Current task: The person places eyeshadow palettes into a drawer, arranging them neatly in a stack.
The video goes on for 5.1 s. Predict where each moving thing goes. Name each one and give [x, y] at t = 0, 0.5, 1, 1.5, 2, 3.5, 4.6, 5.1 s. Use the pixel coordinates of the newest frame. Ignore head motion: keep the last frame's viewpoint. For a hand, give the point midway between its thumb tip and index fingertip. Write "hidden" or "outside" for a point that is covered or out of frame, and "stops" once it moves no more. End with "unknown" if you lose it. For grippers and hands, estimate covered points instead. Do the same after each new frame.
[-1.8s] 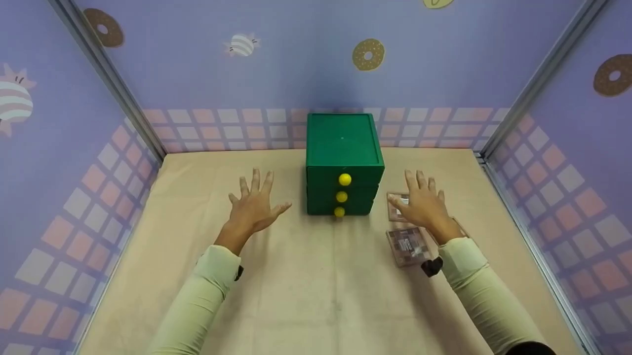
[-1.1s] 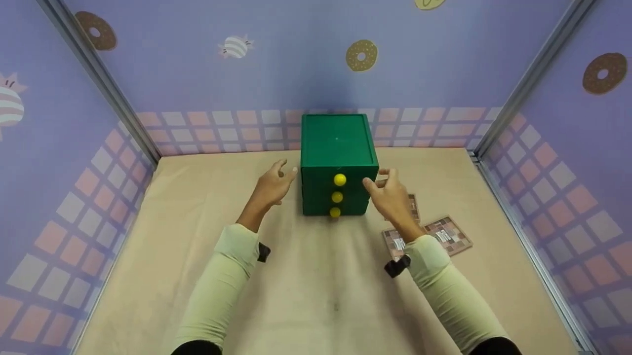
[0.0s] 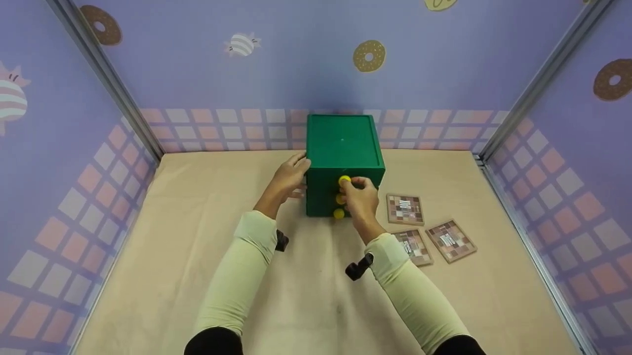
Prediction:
green drawer with yellow knob: [345, 177] [344, 179] [345, 190] [347, 207] [348, 220] stops
eyeshadow palette: [413, 248] [413, 248] [413, 248] [413, 248] [413, 248] [408, 246] [417, 172] [371, 172]
right hand: [344, 176] [343, 179] [344, 190] [346, 209] [347, 223] [400, 253] [410, 180] [373, 180]

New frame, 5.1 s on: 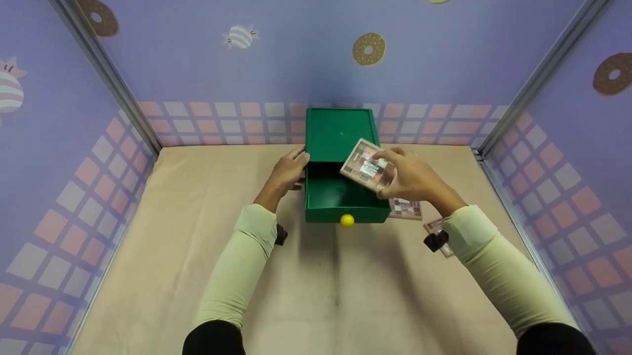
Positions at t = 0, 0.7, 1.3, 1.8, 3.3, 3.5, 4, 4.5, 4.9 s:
eyeshadow palette: [369, 166] [347, 185] [348, 195] stops
right hand: [372, 174] [355, 190] [354, 189] [365, 168] [401, 208] [401, 206] [401, 206] [400, 207] [400, 201]

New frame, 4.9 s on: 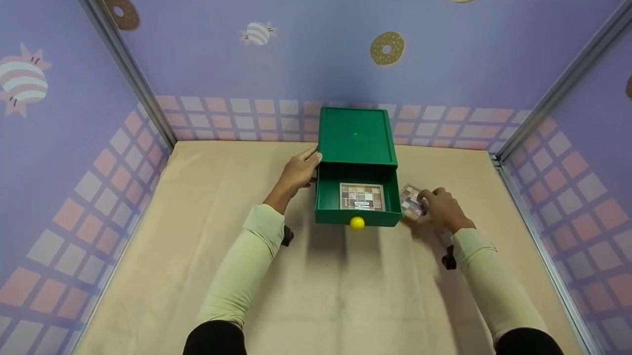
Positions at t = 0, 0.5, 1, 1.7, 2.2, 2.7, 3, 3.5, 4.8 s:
eyeshadow palette: [416, 203] [422, 191] [427, 169] [389, 178] [371, 189] [367, 191] [365, 193] stops
right hand: [412, 204] [421, 194] [429, 179] [393, 185] [377, 193] [371, 195] [369, 196] [382, 183] [439, 215]

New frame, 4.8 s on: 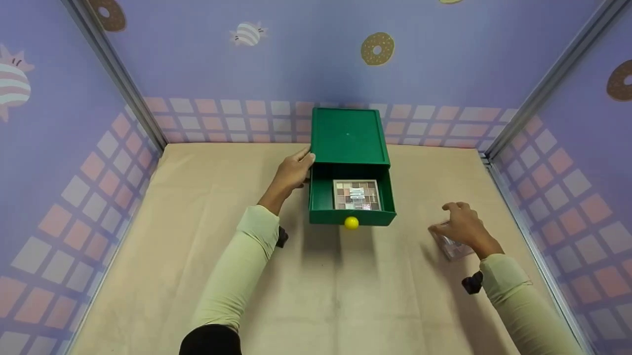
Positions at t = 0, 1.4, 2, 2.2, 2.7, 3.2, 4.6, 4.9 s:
eyeshadow palette: [453, 243] [452, 238] [450, 236] [447, 230] [434, 206] [421, 185] [358, 191] [356, 193]
right hand: [431, 213] [443, 242] [444, 238] [442, 232] [430, 212] [418, 195] [364, 196] [362, 194]

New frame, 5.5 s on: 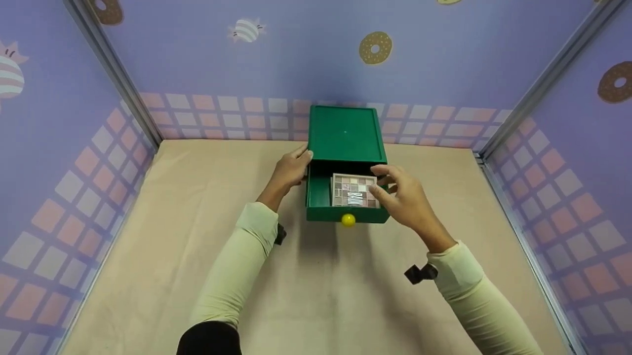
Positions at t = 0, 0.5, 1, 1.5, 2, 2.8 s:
green drawer with yellow knob: [348, 213] [348, 213] [348, 213] [349, 213] [348, 203] [347, 174]
right hand: [366, 174] [372, 196] [352, 218] [348, 216] [348, 206] [346, 176]

